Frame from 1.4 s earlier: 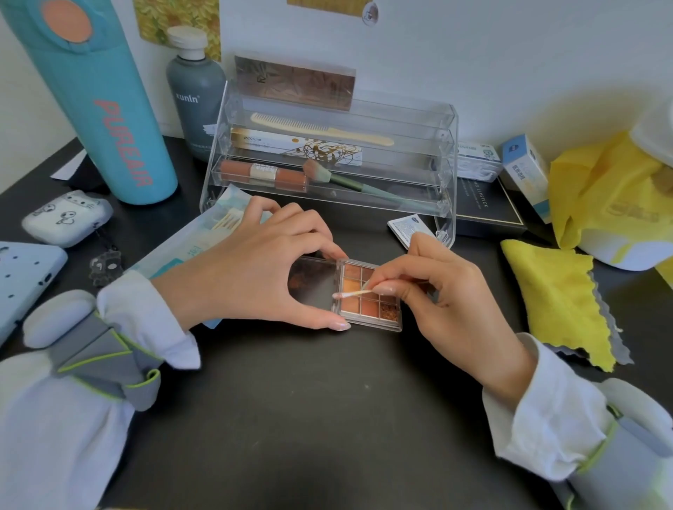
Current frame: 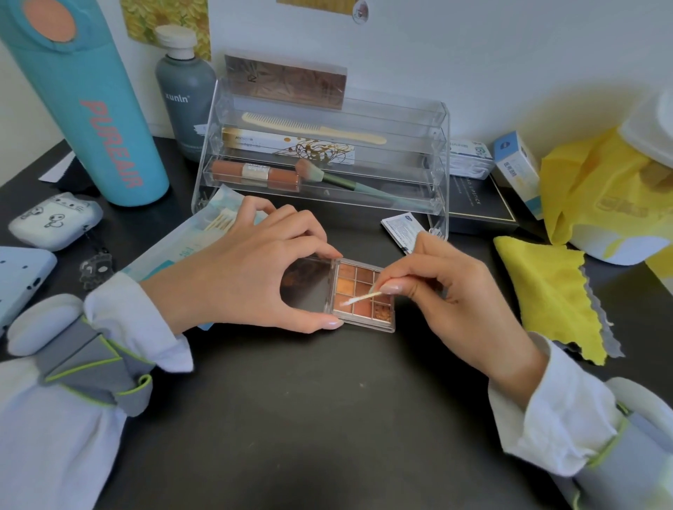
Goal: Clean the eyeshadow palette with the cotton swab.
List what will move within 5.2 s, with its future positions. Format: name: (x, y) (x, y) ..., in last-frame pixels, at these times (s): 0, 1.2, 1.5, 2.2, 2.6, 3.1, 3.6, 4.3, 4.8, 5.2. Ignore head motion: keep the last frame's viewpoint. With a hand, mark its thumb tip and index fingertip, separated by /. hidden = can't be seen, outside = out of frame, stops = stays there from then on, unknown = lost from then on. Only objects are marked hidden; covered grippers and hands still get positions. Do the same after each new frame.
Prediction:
cotton swab: (374, 294) (385, 284) (384, 289) (382, 303) (384, 293) (384, 279) (389, 266) (405, 273) (403, 277) (403, 285)
left hand: (343, 325)/(342, 261) (345, 328)/(344, 264) (344, 329)/(345, 266) (344, 329)/(344, 267) (344, 328)/(346, 266) (343, 328)/(346, 267) (344, 330)/(347, 269) (347, 329)/(347, 263) (374, 329)/(367, 264) (372, 326)/(366, 262)
right hand: (386, 278)/(374, 283) (392, 275)/(393, 277) (391, 280)/(394, 281) (392, 294)/(400, 294) (392, 289)/(400, 290) (392, 274)/(400, 276) (395, 262)/(401, 266) (409, 267)/(416, 272) (404, 276)/(411, 276) (404, 282)/(410, 284)

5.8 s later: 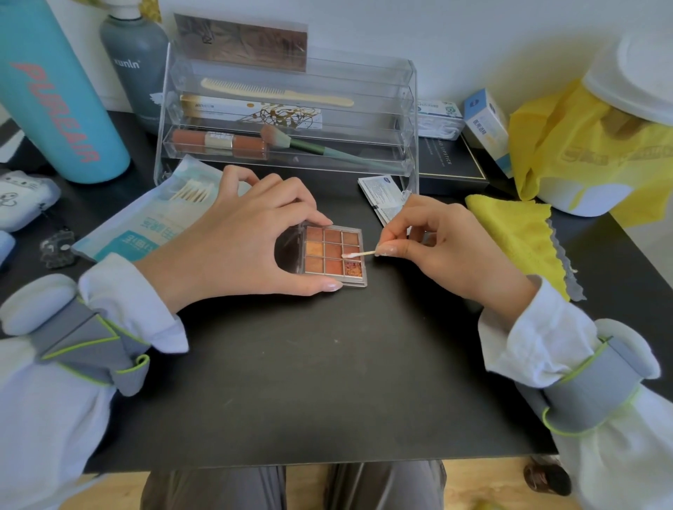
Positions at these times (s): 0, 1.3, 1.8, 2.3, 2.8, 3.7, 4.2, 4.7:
cotton swab: (373, 252) (371, 254) (371, 263) (388, 231) (388, 256) (390, 253) (391, 244) (387, 240)
right hand: (375, 249)/(379, 249) (374, 250)/(377, 250) (376, 259)/(378, 258) (393, 227)/(397, 231) (390, 249)/(394, 248) (391, 245)/(393, 246) (392, 234)/(393, 240) (382, 236)/(387, 234)

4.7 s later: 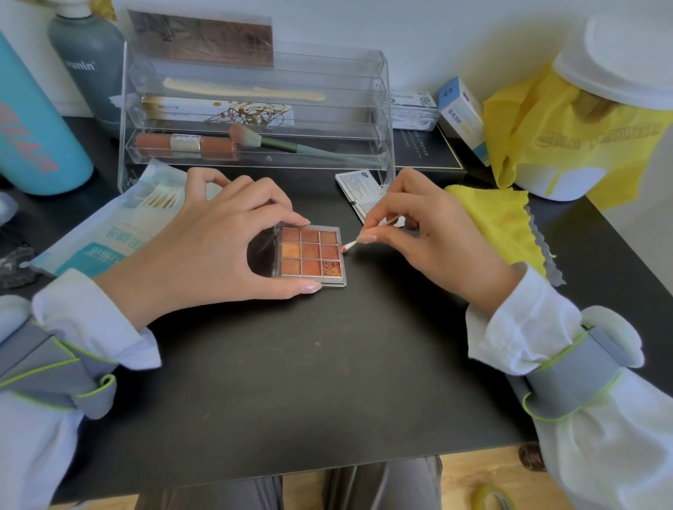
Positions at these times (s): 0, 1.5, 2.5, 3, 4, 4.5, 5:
cotton swab: (366, 237) (363, 257) (360, 259) (361, 252) (368, 256) (363, 256) (350, 247)
right hand: (361, 232)/(366, 230) (357, 251)/(354, 253) (353, 252)/(354, 256) (355, 249)/(355, 249) (360, 259)/(364, 255) (354, 259)/(360, 255) (353, 249)/(356, 244)

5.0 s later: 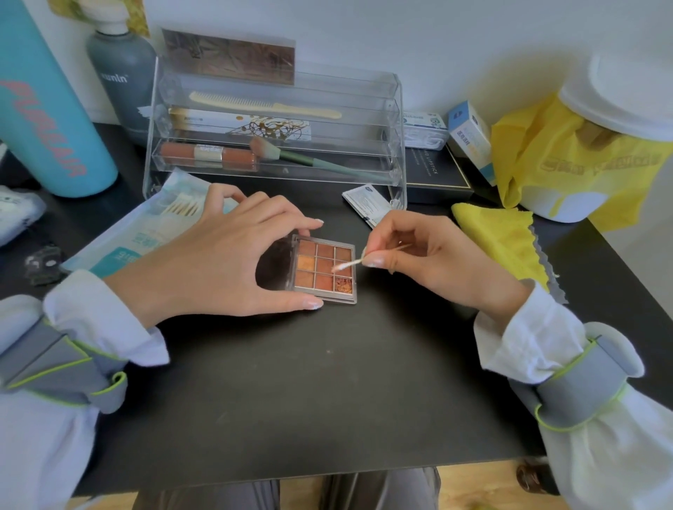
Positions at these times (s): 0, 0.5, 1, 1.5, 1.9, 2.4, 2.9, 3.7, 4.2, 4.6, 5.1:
cotton swab: (363, 260) (357, 262) (363, 245) (372, 222) (367, 230) (313, 245) (309, 264) (328, 251) (324, 257) (322, 254) (328, 247)
eyeshadow palette with clear lid: (307, 268) (308, 270) (307, 268) (303, 268) (332, 265) (327, 267) (324, 268) (330, 267) stops
left hand: (326, 305)/(325, 228) (326, 304)/(327, 240) (324, 308)/(327, 226) (266, 307)/(273, 240) (296, 300)/(296, 227) (297, 297)/(280, 245) stops
right hand: (366, 261)/(369, 257) (361, 264)/(371, 261) (370, 244)/(367, 248) (380, 225)/(370, 223) (364, 231)/(362, 231) (305, 240)/(303, 244) (306, 261)/(303, 265) (321, 248)/(317, 255) (317, 255)/(311, 263) (320, 252)/(321, 257) (331, 237)/(323, 239)

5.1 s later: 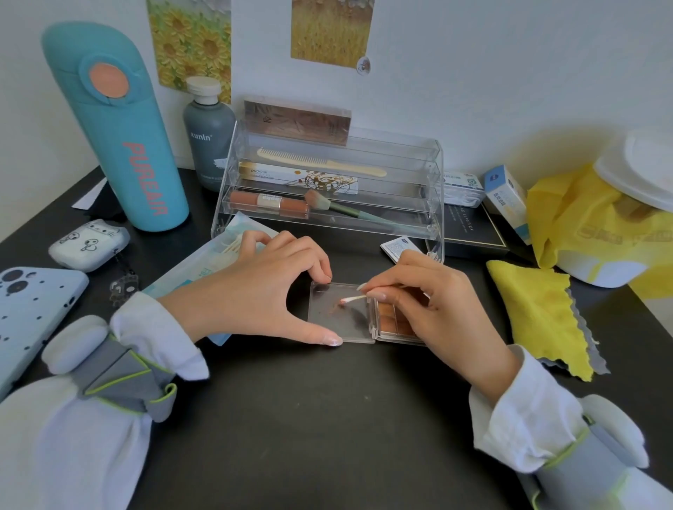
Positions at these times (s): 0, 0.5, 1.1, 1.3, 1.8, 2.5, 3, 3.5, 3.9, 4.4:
cotton swab: (371, 295) (375, 295) (368, 300) (360, 311) (367, 298) (356, 315) (354, 302) (373, 299) (366, 309) (371, 293)
right hand: (374, 286)/(366, 288) (373, 291)/(365, 284) (368, 292)/(365, 299) (363, 301)/(359, 309) (369, 292)/(363, 299) (358, 307)/(354, 312) (355, 295)/(350, 299) (374, 290)/(368, 297) (368, 297)/(365, 306) (367, 286)/(365, 293)

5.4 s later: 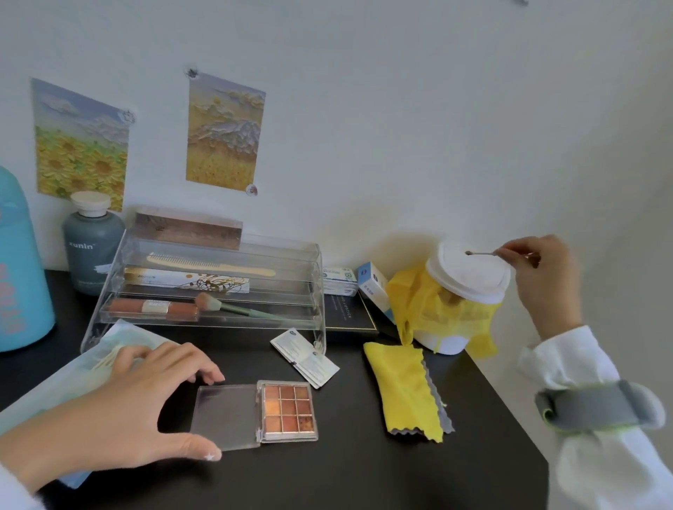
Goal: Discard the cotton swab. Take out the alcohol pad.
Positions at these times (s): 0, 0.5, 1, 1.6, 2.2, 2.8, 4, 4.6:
cotton swab: (492, 253) (475, 268) hidden hidden hidden hidden hidden hidden
strip of alcohol pad packets: (305, 358) (305, 358) (305, 358) (305, 358) (304, 356) (304, 350) (283, 347) (302, 348)
single blue and white alcohol pad packet: hidden hidden hidden hidden hidden hidden (223, 335) (234, 323)
left hand: (219, 458)/(226, 381) (222, 458)/(232, 377) (227, 456)/(237, 373) (228, 463)/(236, 380) (222, 460)/(227, 389) (221, 464)/(227, 393) (217, 318)/(233, 323) (234, 320)/(235, 312)
right hand: (501, 250)/(498, 251) (484, 260)/(480, 264) (473, 273)/(464, 270) (389, 302)/(383, 307) (308, 375)/(309, 347) (328, 357)/(322, 358) (285, 338)/(298, 353) (304, 342)/(304, 351)

